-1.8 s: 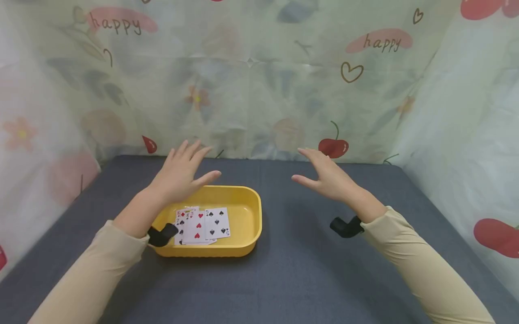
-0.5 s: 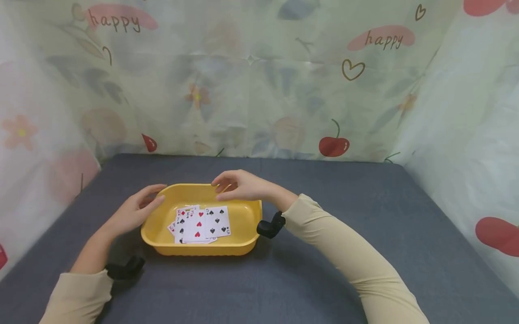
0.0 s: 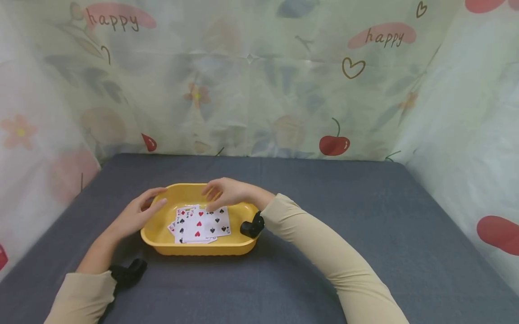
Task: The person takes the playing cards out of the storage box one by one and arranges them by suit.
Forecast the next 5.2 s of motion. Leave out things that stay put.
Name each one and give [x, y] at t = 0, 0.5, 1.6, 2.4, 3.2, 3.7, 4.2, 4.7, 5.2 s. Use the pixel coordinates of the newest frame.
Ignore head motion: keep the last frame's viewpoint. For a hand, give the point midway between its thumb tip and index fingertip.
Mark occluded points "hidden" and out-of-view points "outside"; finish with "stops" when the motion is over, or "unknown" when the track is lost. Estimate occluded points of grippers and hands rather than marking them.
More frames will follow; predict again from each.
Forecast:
five of spades card: [217, 221] [217, 221] [213, 227] [253, 176] [273, 188] [271, 190] stops
right hand: [208, 201] [211, 211] [209, 206] [257, 158] [273, 170] [271, 173] [271, 170] [242, 170] [204, 199]

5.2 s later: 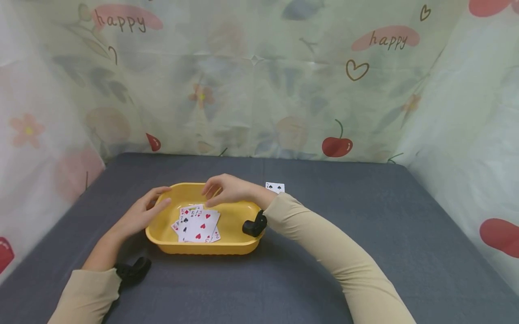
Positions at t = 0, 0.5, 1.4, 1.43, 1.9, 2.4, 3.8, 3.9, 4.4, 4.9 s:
three of hearts card: [203, 226] [203, 226] [203, 223] [203, 221] [229, 192] [281, 179] [301, 192] stops
right hand: [207, 199] [206, 213] [209, 209] [210, 207] [236, 176] [283, 164] [302, 180] [303, 181] [305, 180] [307, 179]

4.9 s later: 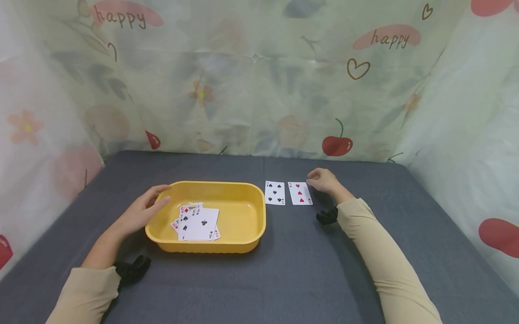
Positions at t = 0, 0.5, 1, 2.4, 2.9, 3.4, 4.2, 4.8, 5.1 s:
ace of clubs card: [204, 222] [204, 222] [204, 222] [204, 222] [208, 225] [206, 223] [239, 185] [292, 175] [313, 177]
right hand: [307, 178] [284, 170] [233, 180] [209, 217] [210, 216] [207, 213] [240, 175] [296, 164] [316, 168]

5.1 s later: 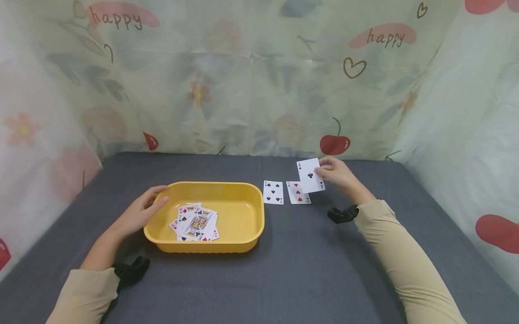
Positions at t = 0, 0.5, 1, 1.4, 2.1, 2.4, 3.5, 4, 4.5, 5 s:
ace of clubs card: [311, 176] [325, 186] [324, 190] stops
right hand: [314, 167] [328, 177] [328, 181] [329, 182] [284, 173] [246, 178] [205, 211] [206, 215] stops

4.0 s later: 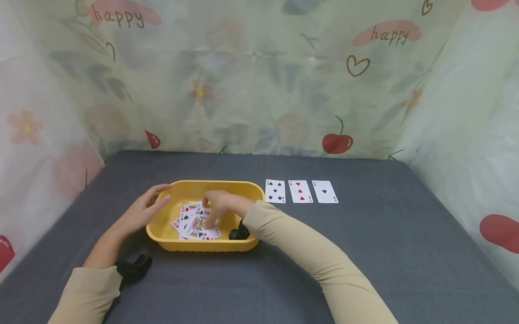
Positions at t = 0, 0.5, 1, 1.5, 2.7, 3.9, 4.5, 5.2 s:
king of clubs card: [200, 223] [202, 224] [200, 224] [211, 207] [319, 189] [333, 219] stops
right hand: [207, 214] [210, 215] [210, 216] [215, 193] [320, 175] [334, 206] [309, 188] [233, 190]

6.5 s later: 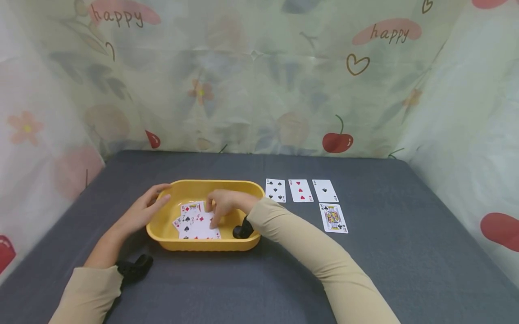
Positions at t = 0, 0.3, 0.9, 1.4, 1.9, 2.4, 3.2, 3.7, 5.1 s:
four of diamonds card: [207, 225] [204, 223] [224, 196] [268, 180] [321, 171] [347, 179] [352, 187] stops
right hand: [212, 217] [212, 214] [232, 183] [274, 166] [324, 159] [349, 167] [356, 178] [357, 177] [212, 189]

